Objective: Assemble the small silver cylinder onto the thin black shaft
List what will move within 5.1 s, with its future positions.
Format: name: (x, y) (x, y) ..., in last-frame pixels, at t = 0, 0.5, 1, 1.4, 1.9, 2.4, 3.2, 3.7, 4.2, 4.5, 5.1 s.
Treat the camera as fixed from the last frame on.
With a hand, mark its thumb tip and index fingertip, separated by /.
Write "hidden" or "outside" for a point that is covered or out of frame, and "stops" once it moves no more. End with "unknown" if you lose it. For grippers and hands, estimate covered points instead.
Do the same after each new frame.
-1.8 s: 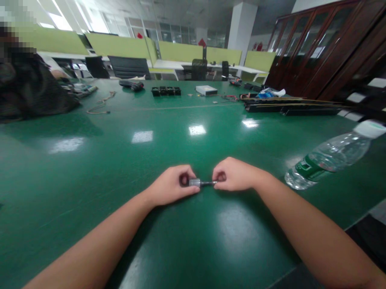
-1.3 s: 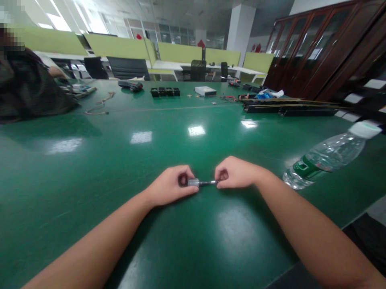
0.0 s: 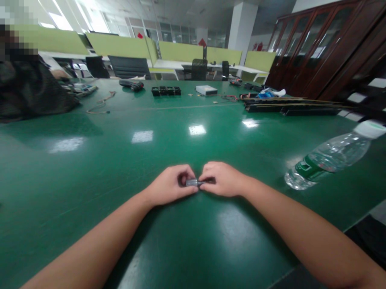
small dark metal ring: (199, 184) (199, 184) (202, 185) (213, 184) (216, 183) (204, 183) (200, 184) (200, 185) (207, 184) (220, 179) (206, 183)
right hand: (202, 188)/(200, 186) (202, 188)/(201, 187) (205, 189)/(205, 188) (216, 188)/(214, 186) (218, 188)/(216, 186) (208, 191)/(203, 187) (204, 189)/(201, 187) (205, 189)/(203, 188) (210, 188)/(209, 187) (222, 184)/(219, 182) (209, 188)/(207, 185)

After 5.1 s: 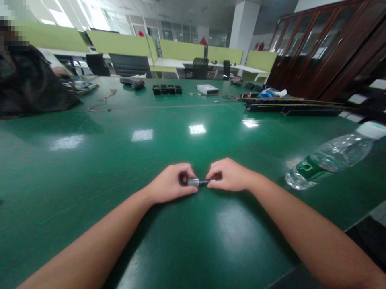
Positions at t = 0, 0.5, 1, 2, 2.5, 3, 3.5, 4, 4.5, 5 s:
small dark metal ring: (207, 182) (204, 183) (201, 183) (204, 183) (218, 180) (209, 183) (200, 181) (201, 183) stops
right hand: (210, 187)/(207, 184) (208, 187)/(204, 185) (204, 188)/(202, 187) (207, 188)/(205, 186) (220, 185)/(217, 182) (212, 187)/(211, 184) (200, 187)/(200, 182) (204, 187)/(201, 185) (204, 187)/(202, 185) (206, 187)/(206, 185)

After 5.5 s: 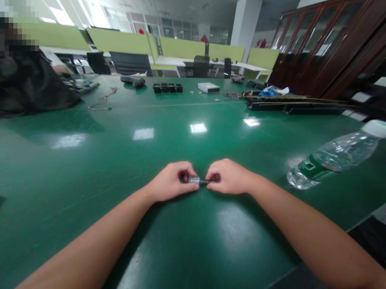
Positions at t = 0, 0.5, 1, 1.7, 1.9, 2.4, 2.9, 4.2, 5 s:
small dark metal ring: (206, 181) (221, 181) (217, 182) (202, 182) (203, 183) (202, 182) (208, 183) (201, 180) (202, 181)
right hand: (209, 186)/(208, 184) (223, 186)/(220, 185) (221, 186)/(218, 185) (205, 189)/(204, 184) (205, 188)/(203, 183) (206, 188)/(205, 185) (210, 187)/(210, 186) (202, 185)/(201, 181) (207, 186)/(202, 183)

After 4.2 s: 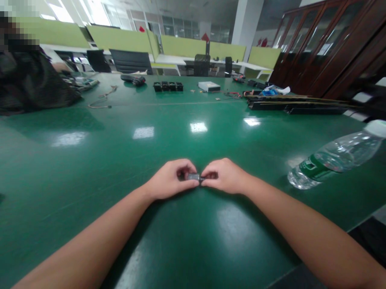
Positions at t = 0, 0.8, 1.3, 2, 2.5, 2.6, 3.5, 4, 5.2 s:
small dark metal ring: (201, 179) (203, 181) (202, 180) (202, 181) (207, 182) (208, 181) (218, 181) (201, 181) (202, 182)
right hand: (202, 184)/(201, 180) (208, 185)/(202, 182) (207, 185)/(202, 183) (207, 186)/(206, 184) (210, 186)/(209, 185) (212, 186)/(210, 186) (221, 188)/(219, 184) (202, 186)/(202, 182) (206, 187)/(203, 185)

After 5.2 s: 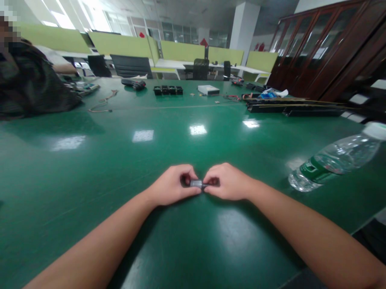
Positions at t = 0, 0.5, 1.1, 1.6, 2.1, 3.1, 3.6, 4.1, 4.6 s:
small dark metal ring: (203, 185) (206, 186) (210, 187) (221, 186) (204, 185) (203, 185) (202, 183) stops
left hand: (201, 190)/(196, 184) (201, 191)/(196, 184) (200, 191)/(196, 185) (201, 191)/(196, 184) (199, 191)/(197, 183) (200, 190)/(198, 183) (197, 187)/(196, 181) (195, 187)/(193, 181) (193, 187)/(193, 182)
right hand: (208, 190)/(205, 189) (210, 191)/(207, 189) (214, 192)/(212, 190) (226, 189)/(223, 188) (205, 191)/(204, 186) (207, 191)/(205, 187) (204, 189)/(203, 186) (201, 187)/(200, 184) (203, 189)/(200, 185)

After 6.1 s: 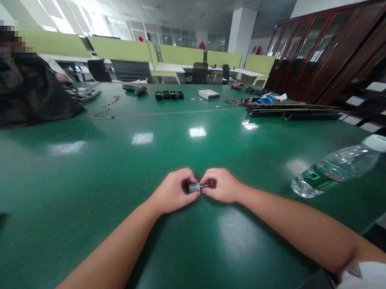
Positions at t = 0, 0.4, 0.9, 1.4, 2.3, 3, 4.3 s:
small dark metal ring: (201, 186) (198, 187) (198, 188) (198, 188) (200, 187) (213, 184) (198, 186)
right hand: (204, 189)/(201, 187) (201, 191)/(196, 188) (202, 192)/(198, 188) (201, 193)/(198, 189) (203, 192)/(201, 189) (217, 187)/(213, 187) (200, 191)/(199, 187)

